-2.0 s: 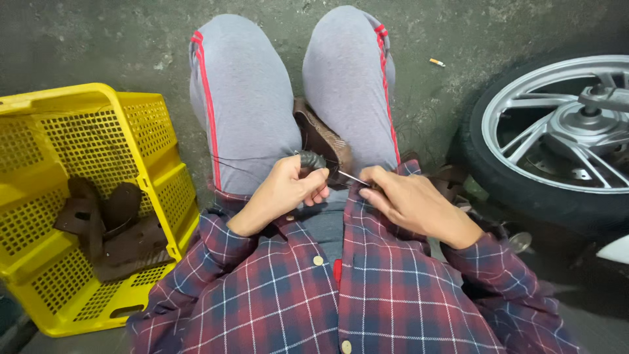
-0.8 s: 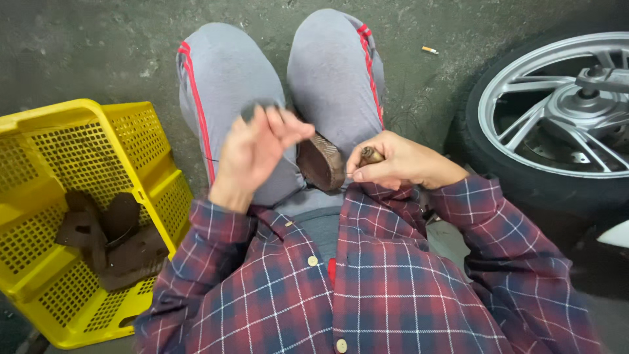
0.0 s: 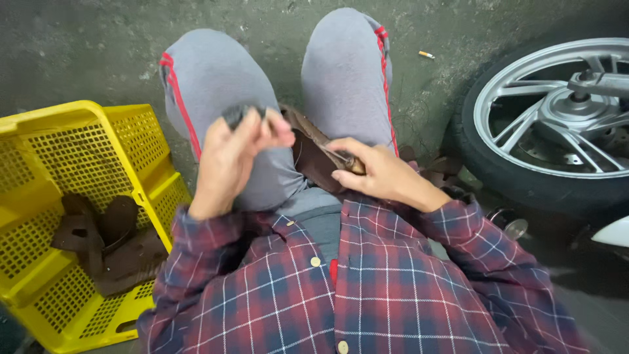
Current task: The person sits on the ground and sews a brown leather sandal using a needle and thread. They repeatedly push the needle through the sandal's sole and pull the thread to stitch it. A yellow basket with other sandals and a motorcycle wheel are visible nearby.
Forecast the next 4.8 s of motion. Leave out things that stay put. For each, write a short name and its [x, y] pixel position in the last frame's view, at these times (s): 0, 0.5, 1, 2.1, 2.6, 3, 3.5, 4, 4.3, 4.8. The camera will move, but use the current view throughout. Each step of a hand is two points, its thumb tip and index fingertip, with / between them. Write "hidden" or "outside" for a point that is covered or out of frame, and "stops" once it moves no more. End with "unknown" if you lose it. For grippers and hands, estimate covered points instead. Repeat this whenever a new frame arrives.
brown leather sandal: [311, 148] [316, 137] [310, 131] [317, 127] [317, 122] [315, 124] [315, 133] [315, 133] [320, 128] [315, 134]
wooden-handled stitching awl: [349, 161] [351, 166] [356, 161] [348, 173] [347, 169] [337, 171] [329, 177] [332, 179] [347, 184] [372, 192]
thin black thread: hidden hidden hidden [247, 163] [247, 163] [247, 163] [245, 169] stops
left hand: [252, 109]/[265, 136] [211, 193]/[194, 210] [338, 210]/[343, 203] [340, 187]/[335, 153] [342, 181]/[337, 151] [337, 182]/[332, 150] [318, 213]/[322, 212] [319, 189]/[316, 186] [328, 172]/[326, 160] [310, 190]/[307, 190]
right hand: [336, 175]/[328, 145] [340, 178]/[339, 148] [336, 177]/[332, 170] [380, 183]/[347, 172] [373, 182]/[350, 171] [355, 178]/[342, 173] [349, 190]/[335, 180] [359, 191]/[334, 178] [427, 195]/[393, 170] [354, 195]/[350, 189]

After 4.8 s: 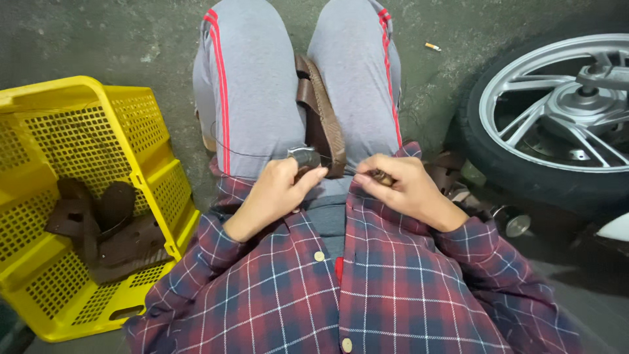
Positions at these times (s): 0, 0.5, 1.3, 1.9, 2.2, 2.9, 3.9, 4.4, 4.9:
brown leather sandal: [320, 116] [320, 116] [320, 113] [319, 108] [319, 108] [319, 108] [318, 101] stops
wooden-handled stitching awl: [377, 176] [353, 177] [369, 146] [365, 141] [363, 139] [341, 143] hidden hidden [336, 169]
thin black thread: [246, 154] [245, 154] [246, 151] [339, 99] [340, 100] [257, 154] [249, 156] stops
left hand: [314, 173]/[310, 174] [321, 169]/[320, 180] [326, 163]/[309, 165] [284, 29]/[291, 65] [307, 3]/[306, 39] [122, 105]/[142, 109] [346, 171]/[333, 127] [341, 168]/[330, 125] [340, 183]/[340, 141]
right hand: [359, 179]/[355, 173] [360, 187]/[367, 183] [359, 159]/[355, 132] [349, 161]/[348, 165] [345, 162]/[349, 163] [362, 159]/[345, 140] [379, 164]/[346, 152] [349, 159]/[339, 149] [367, 188]/[346, 171]

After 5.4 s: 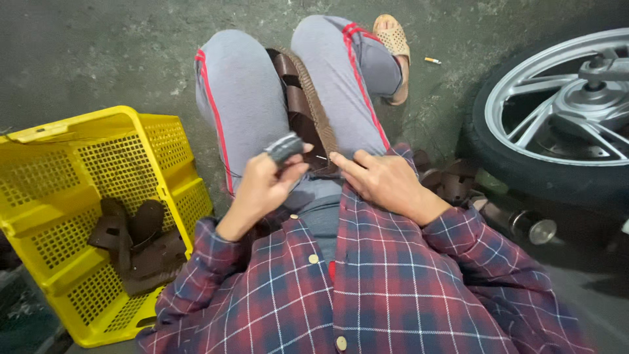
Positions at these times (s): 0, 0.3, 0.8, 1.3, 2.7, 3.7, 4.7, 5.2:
brown leather sandal: [306, 110] [306, 110] [306, 110] [306, 110] [306, 110] [310, 109] [324, 134] [324, 134]
wooden-handled stitching awl: [326, 159] [320, 160] [323, 162] [321, 162] [352, 200] [551, 88] [363, 153] [363, 131]
thin black thread: [234, 177] [239, 178] [254, 163] [246, 166] [252, 173] [255, 149] [356, 142] [330, 129]
left hand: [307, 168]/[306, 151] [118, 136]/[100, 125] [313, 190]/[293, 193] [310, 162]/[307, 164] [323, 177]/[316, 186] [308, 167]/[304, 148] [299, 38]/[302, 78] [312, 113]/[322, 111]
right hand: [345, 172]/[332, 158] [341, 173]/[328, 157] [343, 173]/[330, 162] [342, 169]/[329, 161] [337, 206]/[333, 198] [566, 37]/[523, 24] [341, 168]/[343, 172] [340, 148]/[343, 151]

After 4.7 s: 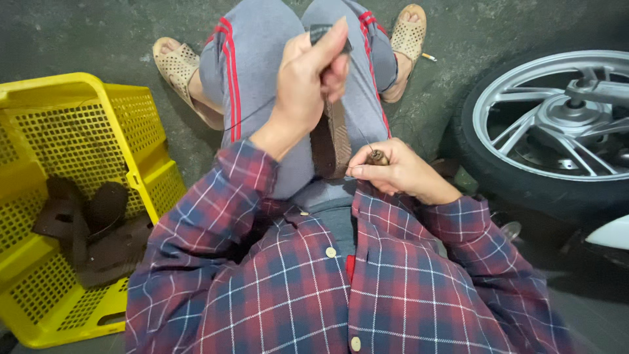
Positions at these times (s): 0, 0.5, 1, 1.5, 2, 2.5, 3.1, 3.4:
brown leather sandal: [330, 128] [330, 128] [330, 128] [324, 124] [332, 106] [347, 94] [324, 82] [324, 77]
wooden-handled stitching awl: [375, 157] [385, 137] [337, 77] [331, 106] [361, 115] [372, 116] [362, 121] [358, 107]
thin black thread: [362, 141] [340, 134] [316, 127] [288, 119] [297, 212] hidden hidden hidden
left hand: [338, 27]/[330, 74] [339, 116]/[346, 112] [222, 135]/[235, 150] [244, 141]/[252, 162] [245, 203]/[248, 224] [188, 203]/[195, 219] [171, 77]/[184, 97] [130, 85]/[151, 101]
right hand: [351, 171]/[352, 175] [358, 154]/[359, 156] [319, 88]/[317, 67] [330, 122]/[323, 102] [338, 126]/[342, 113] [346, 122]/[354, 110] [344, 133]/[350, 115] [337, 123]/[345, 105]

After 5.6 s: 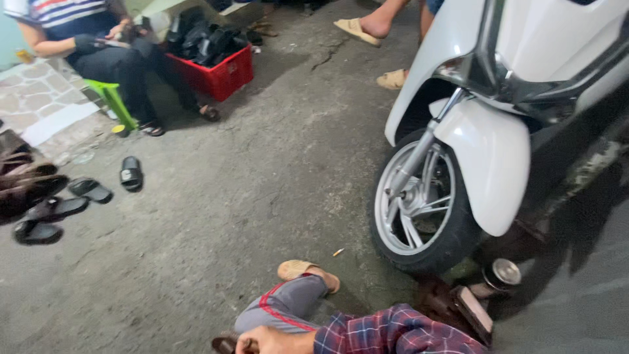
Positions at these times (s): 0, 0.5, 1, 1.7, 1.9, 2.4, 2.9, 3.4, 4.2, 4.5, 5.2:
brown leather sandal: [226, 345] outside outside outside outside outside outside outside stops
right hand: outside outside/[252, 352] outside outside outside outside outside outside outside outside outside

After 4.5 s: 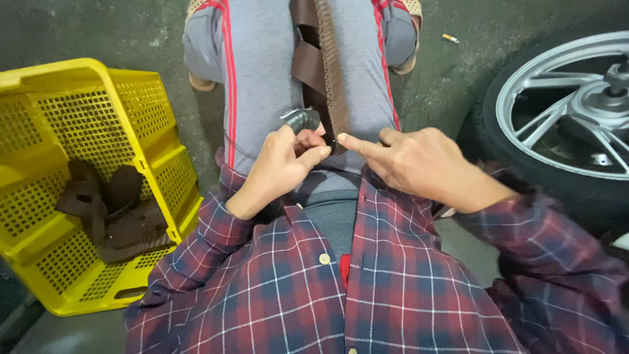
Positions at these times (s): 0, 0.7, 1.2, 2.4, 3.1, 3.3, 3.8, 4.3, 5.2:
brown leather sandal: [319, 69] [319, 69] [319, 69] [319, 69] [319, 69] [319, 69] [319, 69] [319, 69] [319, 56]
wooden-handled stitching awl: [335, 142] [382, 160] [361, 172] hidden [367, 130] [371, 133] [369, 129] [358, 130] [338, 132]
thin black thread: [246, 147] [250, 149] [246, 150] [356, 134] [306, 136] hidden hidden hidden [244, 115]
left hand: [327, 151]/[325, 136] [323, 159]/[307, 168] [326, 155]/[325, 166] [303, 146]/[308, 130] [268, 140]/[274, 148] [274, 91]/[285, 121] outside/[298, 30] [156, 96]/[183, 117] [346, 149]/[332, 97]
right hand: [372, 156]/[342, 142] [362, 169]/[360, 151] [345, 178]/[343, 162] unknown

